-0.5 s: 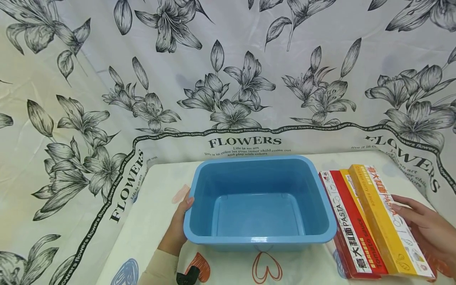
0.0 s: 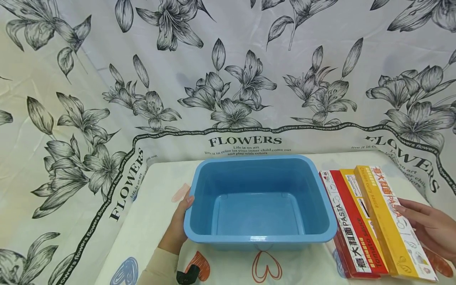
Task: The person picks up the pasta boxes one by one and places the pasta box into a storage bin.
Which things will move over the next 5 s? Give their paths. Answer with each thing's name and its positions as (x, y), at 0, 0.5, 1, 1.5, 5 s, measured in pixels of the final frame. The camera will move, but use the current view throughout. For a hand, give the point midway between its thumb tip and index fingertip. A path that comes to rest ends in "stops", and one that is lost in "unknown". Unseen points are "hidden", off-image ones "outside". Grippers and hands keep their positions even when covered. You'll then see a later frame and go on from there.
yellow pasta box: (393, 222) (394, 221) (392, 213) (382, 203) (258, 193)
right hand: (392, 201) (395, 200) (391, 192) (384, 183) (245, 181)

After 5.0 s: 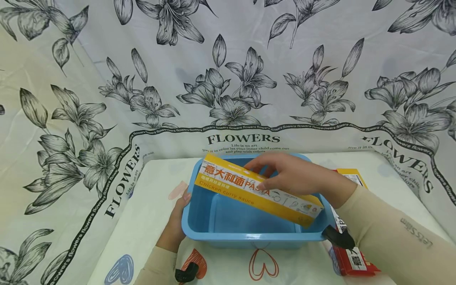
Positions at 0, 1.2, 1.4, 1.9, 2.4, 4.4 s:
yellow pasta box: (258, 192) (253, 191) (256, 203) (252, 212) (254, 223) (254, 223)
right hand: (245, 179) (238, 189) (239, 200) (236, 211) (233, 212) (279, 146)

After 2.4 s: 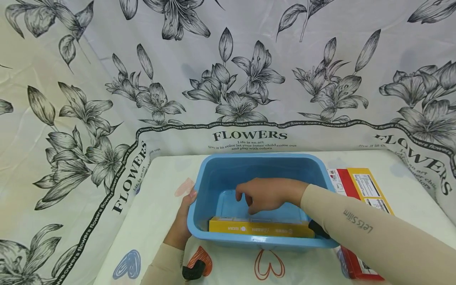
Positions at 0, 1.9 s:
right hand: (239, 211) (287, 146)

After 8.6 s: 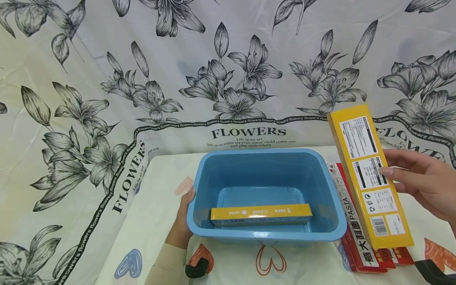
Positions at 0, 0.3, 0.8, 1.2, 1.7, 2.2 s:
yellow pasta box: (370, 176) (363, 167) (352, 153) (342, 147) (327, 138) (297, 134)
right hand: (376, 162) (368, 157) (362, 146) (355, 142) (341, 133) (314, 132)

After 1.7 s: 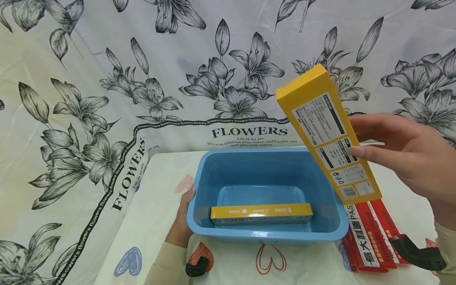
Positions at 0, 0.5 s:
yellow pasta box: (330, 139) (299, 135)
right hand: (344, 134) (317, 133)

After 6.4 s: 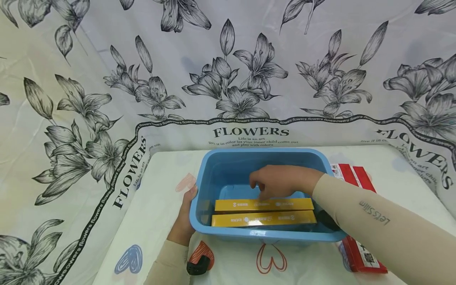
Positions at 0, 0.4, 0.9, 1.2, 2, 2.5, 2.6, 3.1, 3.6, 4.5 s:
right hand: (250, 197) (251, 186) (263, 173) (275, 166) (315, 154) (336, 156) (342, 157) (363, 166) (379, 185) (372, 193)

